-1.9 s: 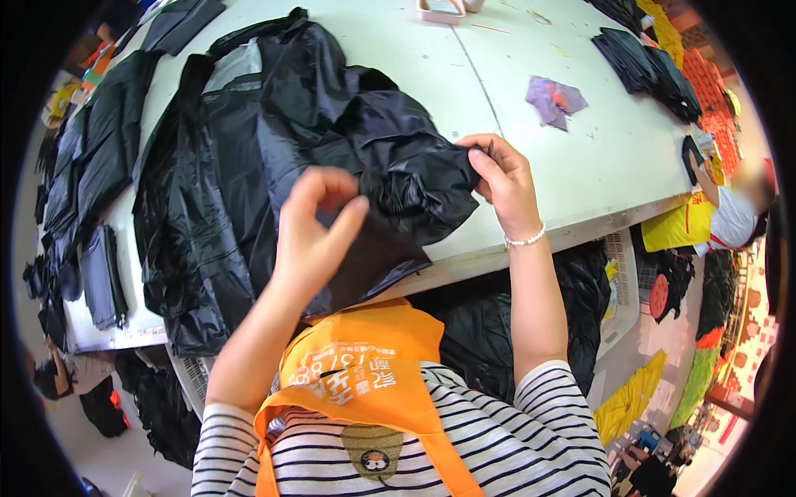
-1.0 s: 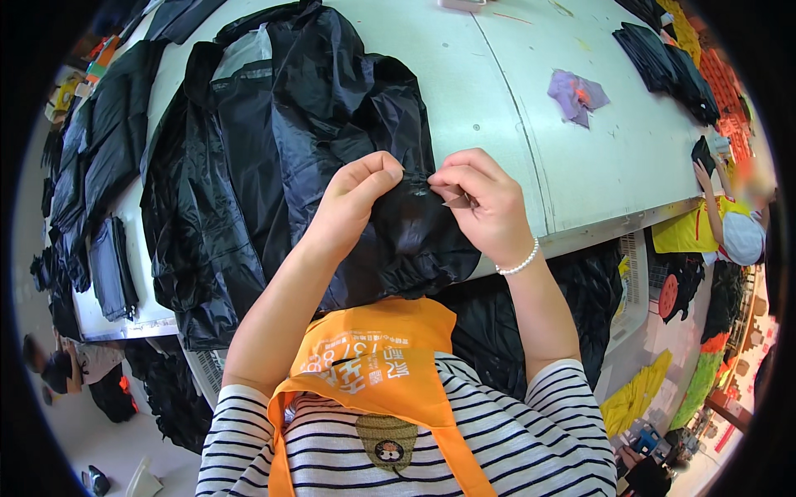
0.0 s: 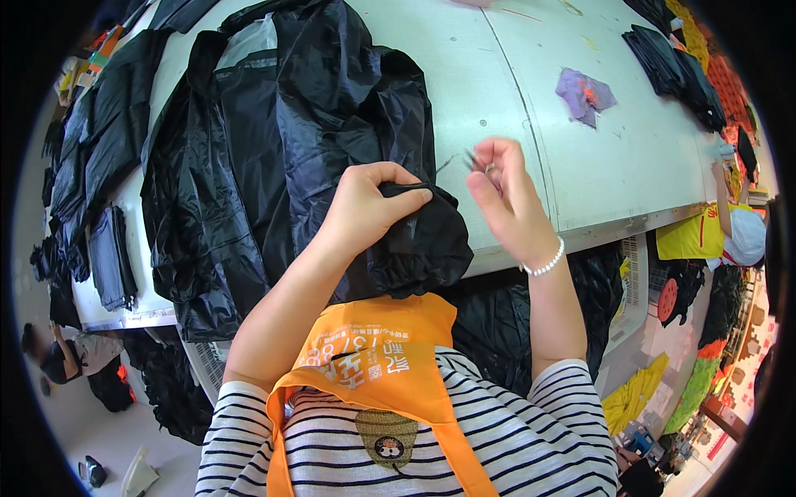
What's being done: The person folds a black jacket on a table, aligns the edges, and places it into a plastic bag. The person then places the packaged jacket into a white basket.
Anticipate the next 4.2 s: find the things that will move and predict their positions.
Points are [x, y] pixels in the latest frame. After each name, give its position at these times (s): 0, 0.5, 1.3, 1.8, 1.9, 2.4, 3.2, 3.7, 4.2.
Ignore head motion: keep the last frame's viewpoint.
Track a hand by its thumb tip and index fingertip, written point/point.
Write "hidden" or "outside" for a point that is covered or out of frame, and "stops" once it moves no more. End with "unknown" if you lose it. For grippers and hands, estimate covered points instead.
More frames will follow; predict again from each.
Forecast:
black jacket: [286, 168] [287, 166] [285, 167] [284, 168] [279, 170] [277, 176] [316, 195] [323, 195] [324, 195]
pink thread snips: [483, 170] [461, 195] [488, 182] [507, 211] [510, 217] [523, 239] hidden hidden [517, 311]
left hand: [424, 196]/[416, 193] [434, 202]/[424, 195] [424, 201]/[426, 192] [455, 233]/[431, 201] [375, 159]/[366, 158] [366, 211]/[356, 207] [442, 265]/[451, 255] [450, 271]/[456, 262] [445, 272]/[450, 267]
right hand: [467, 176]/[474, 166] [451, 202]/[459, 192] [458, 228]/[463, 177] [471, 151]/[481, 155] [437, 170]/[452, 172] [500, 222]/[511, 219] [479, 279]/[490, 257] [501, 287]/[503, 265] [489, 308]/[492, 288]

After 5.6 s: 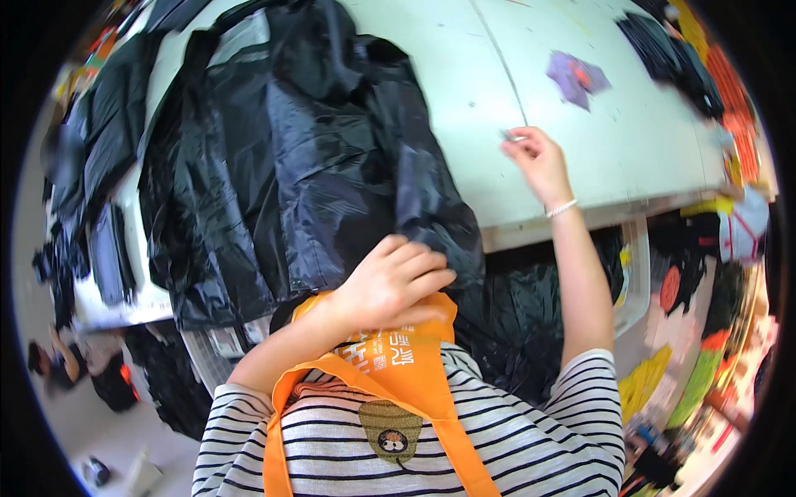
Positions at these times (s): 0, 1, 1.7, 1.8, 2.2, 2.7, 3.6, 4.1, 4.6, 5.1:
black jacket: [289, 162] [264, 171] [236, 195] [249, 197] [274, 204] [277, 207] [283, 208] [288, 207] [296, 198] [283, 206]
pink thread snips: [515, 138] [575, 134] stops
left hand: [434, 305]/[437, 274] [252, 274]/[269, 266] [229, 278]/[242, 275] [275, 269]/[292, 272] [303, 260]/[324, 263] [306, 258]/[315, 263] [297, 292]/[305, 295] [313, 293]/[316, 290] [325, 300]/[332, 302] [327, 335]/[328, 339]
right hand: [506, 148]/[511, 140] [320, 228]/[323, 194] [269, 253]/[294, 266] [270, 281]/[295, 293] [312, 290]/[318, 310] [302, 304]/[314, 295] [308, 301]/[308, 309] [306, 300]/[307, 308] [311, 302]/[311, 299] [280, 233]/[286, 223]

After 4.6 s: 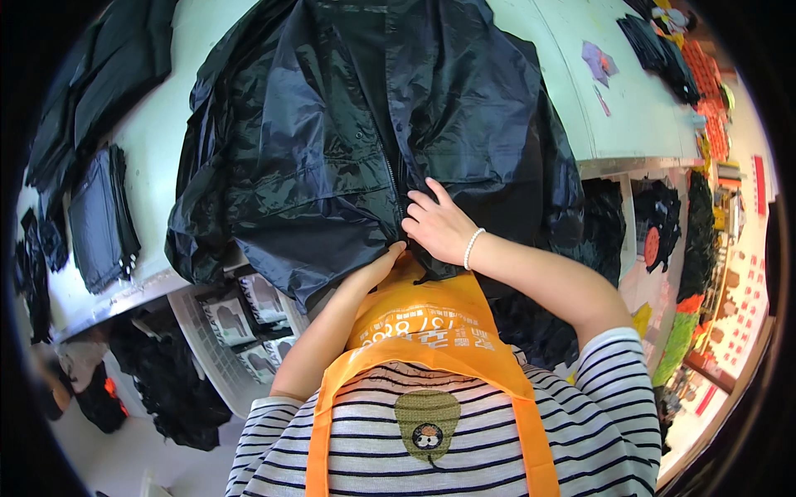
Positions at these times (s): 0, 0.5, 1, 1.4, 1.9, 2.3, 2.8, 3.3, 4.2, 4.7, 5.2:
black jacket: [379, 130] [347, 145] [342, 153] [329, 168] [343, 163] [344, 165] [346, 161] [353, 146] [352, 107] [361, 115] [357, 104]
pink thread snips: [602, 102] [602, 102] [602, 102] [602, 102] [602, 102] [602, 102] [602, 102] [602, 102] [602, 102] [589, 114] outside
left hand: [394, 244]/[395, 249] [388, 288]/[381, 296] [387, 287]/[372, 292] [377, 296]/[368, 302] [387, 303]/[375, 305] [384, 304]/[371, 307] [382, 309]/[369, 311] [398, 332]/[392, 334] [358, 179]/[322, 153] [330, 101]/[312, 84] [327, 43]/[331, 20]
right hand: [415, 231]/[414, 228] [371, 161]/[375, 153] [381, 155]/[381, 149] [368, 147]/[355, 144] [418, 139]/[418, 129] [379, 200]/[378, 183] [376, 187]/[375, 183] [341, 17]/[340, 17] [337, 14]/[339, 10] [587, 120]/[594, 117] [442, 22]/[436, 18]

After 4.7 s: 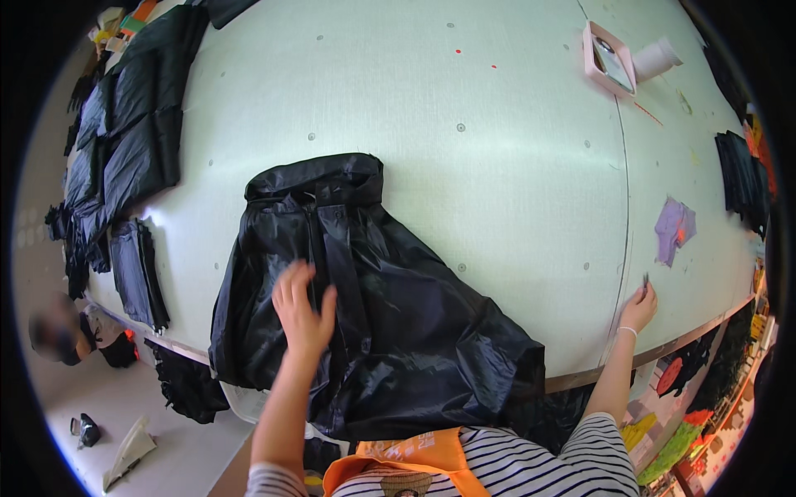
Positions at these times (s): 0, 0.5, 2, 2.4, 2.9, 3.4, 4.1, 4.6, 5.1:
black jacket: [361, 317] [352, 317] [305, 296] [317, 296] [293, 278] [310, 280] [300, 273] [320, 280] [316, 282]
pink thread snips: [645, 286] [489, 183] [581, 229] [587, 255] stops
left hand: [332, 287]/[314, 265] [340, 195]/[343, 164] [288, 195]/[271, 197] [287, 204]/[279, 207] [266, 182]/[263, 169] [262, 199]/[240, 194] [242, 135]/[248, 138] [306, 186]/[290, 196] [300, 186]/[291, 194]
right hand: [641, 289]/[650, 285] [493, 197]/[488, 180] [577, 224]/[588, 214] [365, 156]/[371, 153] [342, 85]/[341, 87] [346, 139]/[344, 142] [332, 125]/[338, 114] [319, 190]/[324, 182] [308, 189]/[311, 185]

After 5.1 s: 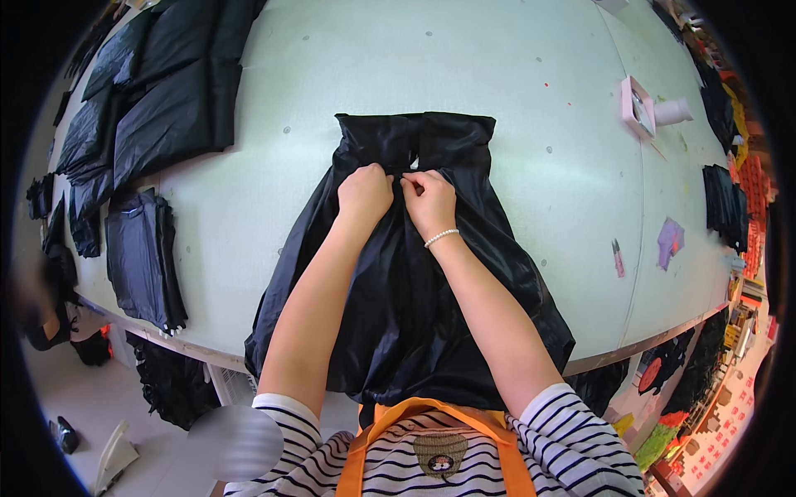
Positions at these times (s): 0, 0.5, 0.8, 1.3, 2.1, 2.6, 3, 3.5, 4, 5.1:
black jacket: [404, 276] [403, 278] [405, 278] [407, 286] [425, 240] [418, 218] [413, 229] [427, 246] [431, 271] [423, 296]
left hand: [391, 176]/[376, 183] [390, 170]/[392, 179] [392, 174]/[388, 166] [340, 348]/[300, 317] [389, 167]/[361, 156] [410, 151]/[397, 162] [408, 145]/[401, 148] [445, 287]/[409, 295] [432, 284]/[418, 299] [396, 385]/[394, 405]
right hand: [406, 180]/[408, 177] [391, 188]/[403, 181] [398, 178]/[406, 179] [474, 345]/[503, 311] [450, 157]/[466, 147] [420, 162]/[420, 159] [408, 161]/[420, 161] [450, 261]/[474, 233] [480, 285]/[485, 279] [437, 289]/[444, 284]

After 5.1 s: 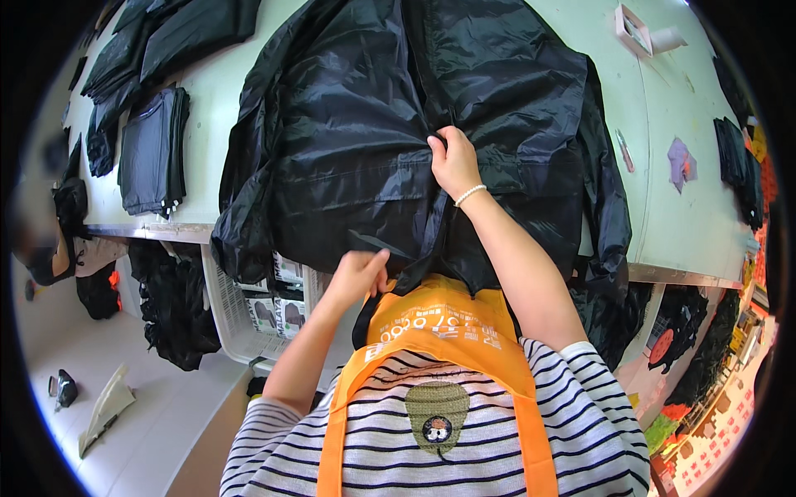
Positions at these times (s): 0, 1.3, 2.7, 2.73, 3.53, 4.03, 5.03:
black jacket: [417, 143] [440, 207] [384, 133] [392, 127] [399, 96] [367, 249] [428, 414]
pink thread snips: [624, 150] [624, 150] [624, 150] [624, 150] [664, 172] [678, 199] hidden
left hand: [386, 250]/[383, 280] [436, 316]/[433, 304] [261, 293]/[240, 304] [250, 300]/[220, 316] [445, 180]/[433, 175] [187, 477]/[152, 434] [240, 470]/[226, 450]
right hand: [431, 138]/[439, 137] [453, 324]/[451, 314] [566, 145]/[578, 136] [560, 144]/[568, 134] [640, 178]/[653, 173] [465, 127]/[460, 114] [757, 332]/[765, 314]

